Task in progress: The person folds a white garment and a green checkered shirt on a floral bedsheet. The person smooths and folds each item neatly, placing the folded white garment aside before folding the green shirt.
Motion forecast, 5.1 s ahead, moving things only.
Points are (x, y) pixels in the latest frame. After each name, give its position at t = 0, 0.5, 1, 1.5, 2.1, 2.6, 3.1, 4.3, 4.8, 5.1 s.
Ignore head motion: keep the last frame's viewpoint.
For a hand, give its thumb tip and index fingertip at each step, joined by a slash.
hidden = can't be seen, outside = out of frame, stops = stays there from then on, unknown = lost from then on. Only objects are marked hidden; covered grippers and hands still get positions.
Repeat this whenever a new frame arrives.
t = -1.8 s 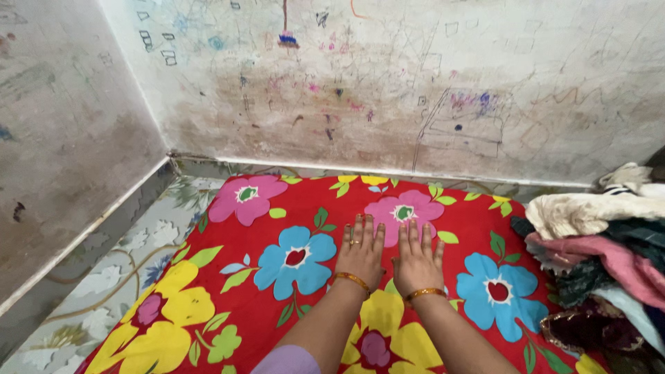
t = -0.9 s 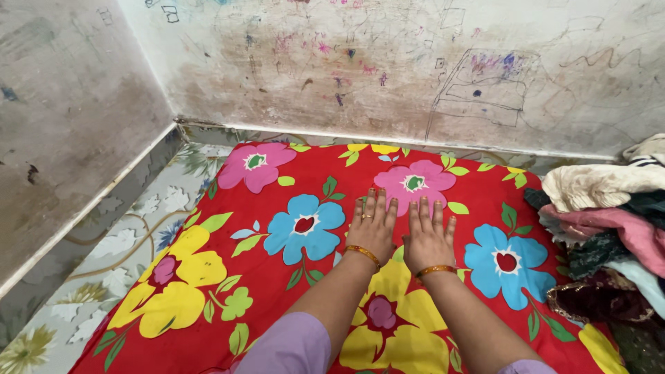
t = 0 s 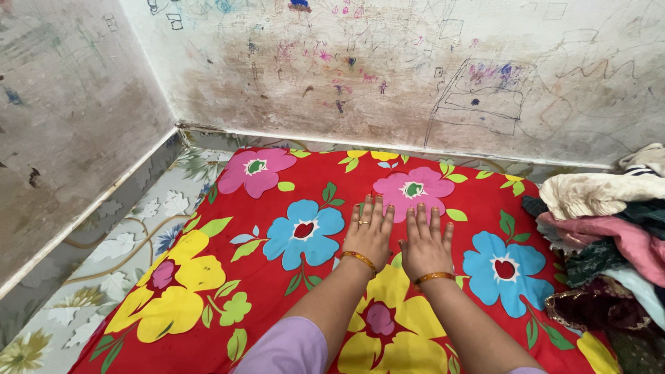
left hand: (388, 244)/(391, 203) (387, 248)/(388, 205) (388, 245)/(388, 205) (396, 250)/(397, 208) (452, 248)/(459, 207) (536, 249)/(561, 208) (639, 266)/(663, 227) outside outside outside
right hand: (400, 242)/(412, 209) (398, 242)/(413, 209) (398, 244)/(414, 210) (406, 245)/(421, 211) (460, 250)/(480, 217) (553, 258)/(586, 227) (638, 281)/outside outside outside outside

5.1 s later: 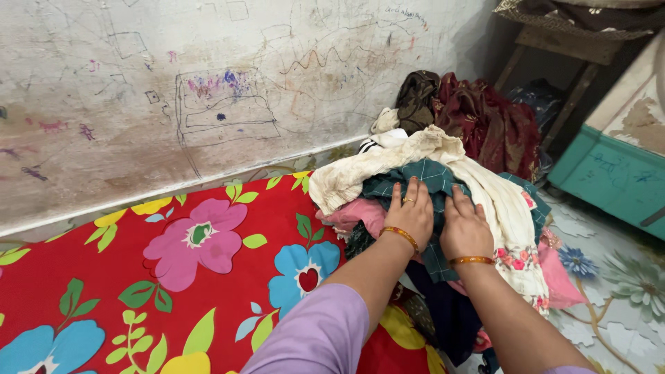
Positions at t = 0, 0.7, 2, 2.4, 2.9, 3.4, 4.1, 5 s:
white embroidered pants: (436, 148) (436, 148) (436, 148) (488, 191) (426, 170) (408, 193) (402, 197) (348, 226)
green checkered shirt: (436, 185) (419, 183) (426, 170) (437, 204) (417, 238) (420, 255) (319, 282) (319, 282)
left hand: (425, 218)/(424, 191) (412, 210)/(409, 197) (404, 159)/(401, 147) (404, 173)/(418, 170) (405, 250)/(402, 249) (400, 261)/(396, 257) (365, 236)/(362, 215) (277, 196)/(298, 193)
right hand: (450, 218)/(449, 197) (423, 205)/(421, 186) (403, 251)/(422, 203) (435, 268)/(447, 243) (454, 212)/(458, 208) (453, 212)/(452, 214) (410, 270)/(421, 256) (366, 227)/(389, 195)

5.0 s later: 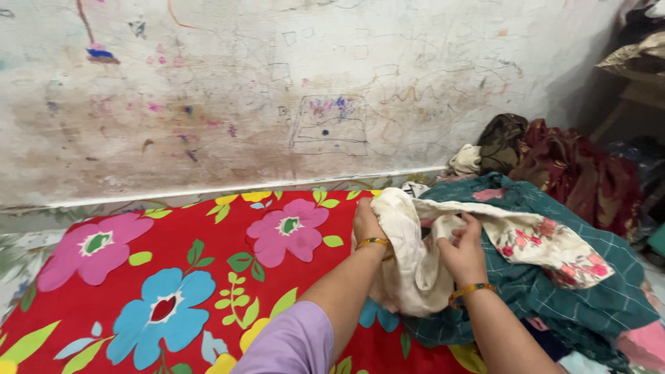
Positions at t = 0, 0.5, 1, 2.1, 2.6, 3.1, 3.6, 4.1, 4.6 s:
white embroidered pants: (416, 239) (348, 210) (296, 204) (211, 239) (205, 262) (213, 274) (208, 275) (194, 261) (209, 331)
left hand: (365, 198)/(380, 199) (307, 179)/(324, 174) (254, 169)/(260, 159) (201, 227)/(180, 184) (179, 247)/(166, 216) (194, 289)/(186, 273) (132, 250)/(125, 233) (90, 252)/(76, 238) (182, 300)/(182, 291)
right hand: (439, 238)/(463, 214) (393, 246)/(396, 223) (331, 222)/(337, 203) (224, 282)/(253, 225) (255, 261)/(254, 234) (262, 250)/(254, 242) (288, 268)/(285, 257) (298, 264)/(294, 256) (266, 306)/(260, 296)

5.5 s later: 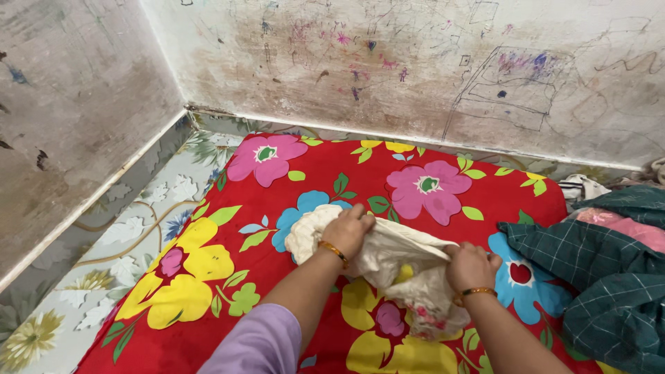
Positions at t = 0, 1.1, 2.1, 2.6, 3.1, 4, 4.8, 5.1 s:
white embroidered pants: (390, 255) (337, 250) (375, 248) (374, 261) (368, 274) (363, 282) (371, 278) (361, 290)
left hand: (364, 230)/(369, 227) (386, 244)/(399, 222) (386, 215)/(369, 219) (402, 210)/(399, 221) (400, 241)/(389, 238) (380, 266)/(382, 256) (390, 257)/(391, 231) (399, 272)/(412, 248)
right hand: (459, 260)/(443, 253) (410, 259)/(424, 226) (433, 265)/(427, 252) (409, 264)/(420, 255) (420, 264)/(424, 245) (431, 278)/(422, 269) (406, 284)/(417, 277) (416, 266)/(422, 256)

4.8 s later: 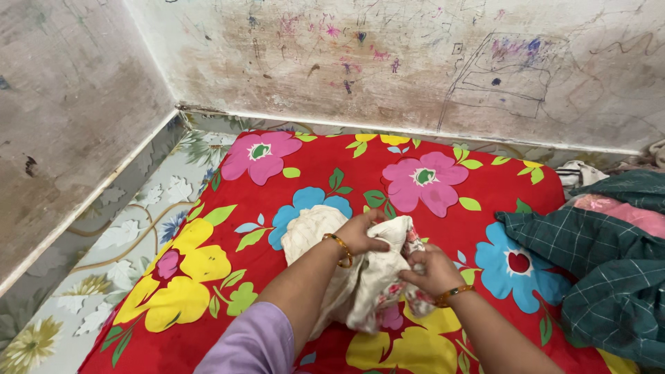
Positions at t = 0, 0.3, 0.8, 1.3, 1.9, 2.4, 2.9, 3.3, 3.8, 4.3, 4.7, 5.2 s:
white embroidered pants: (369, 272) (358, 284) (363, 274) (360, 282) (356, 281) (355, 284) (360, 276) (358, 261) (359, 285) (363, 285) (361, 277) (363, 282)
left hand: (387, 251)/(388, 224) (396, 265)/(408, 240) (389, 237)/(386, 229) (372, 254)/(382, 241) (380, 254)/(387, 244) (379, 254)/(398, 255) (349, 258)/(353, 243) (347, 239)/(349, 227) (389, 250)/(405, 242) (402, 216)/(408, 216) (391, 220)/(391, 208) (403, 250)/(396, 220)
right hand: (404, 277)/(416, 270) (414, 259)/(419, 248) (424, 272)/(418, 243) (418, 266)/(423, 257) (427, 252)/(415, 244) (409, 276)/(403, 253) (449, 232)/(444, 221) (461, 228)/(466, 221) (433, 234)/(434, 223) (415, 244)/(426, 231) (406, 251)/(399, 235) (415, 244)/(418, 215)

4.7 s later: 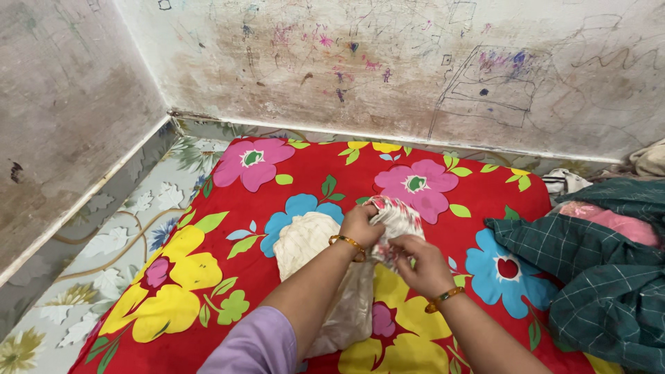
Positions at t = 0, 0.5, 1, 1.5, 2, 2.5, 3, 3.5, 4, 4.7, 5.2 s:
white embroidered pants: (353, 283) (355, 288) (359, 263) (381, 264) (384, 288) (388, 246) (371, 256) (342, 301) (346, 291) (344, 296) (329, 288)
left hand: (383, 226)/(383, 214) (395, 256)/(388, 226) (361, 299)/(362, 282) (361, 245)/(354, 237) (399, 269)/(397, 239) (355, 264)/(357, 248) (304, 223)/(294, 217) (277, 240)/(277, 214) (274, 305)/(269, 266) (261, 313)/(258, 276) (222, 270)/(225, 244)
right hand: (398, 256)/(391, 241) (407, 249)/(409, 221) (466, 223)/(479, 210) (459, 243)/(473, 232) (408, 266)/(406, 247) (430, 242)/(439, 229) (443, 252)/(445, 238) (427, 288)/(431, 276) (434, 286)/(444, 265) (431, 314)/(463, 293) (458, 317)/(486, 298)

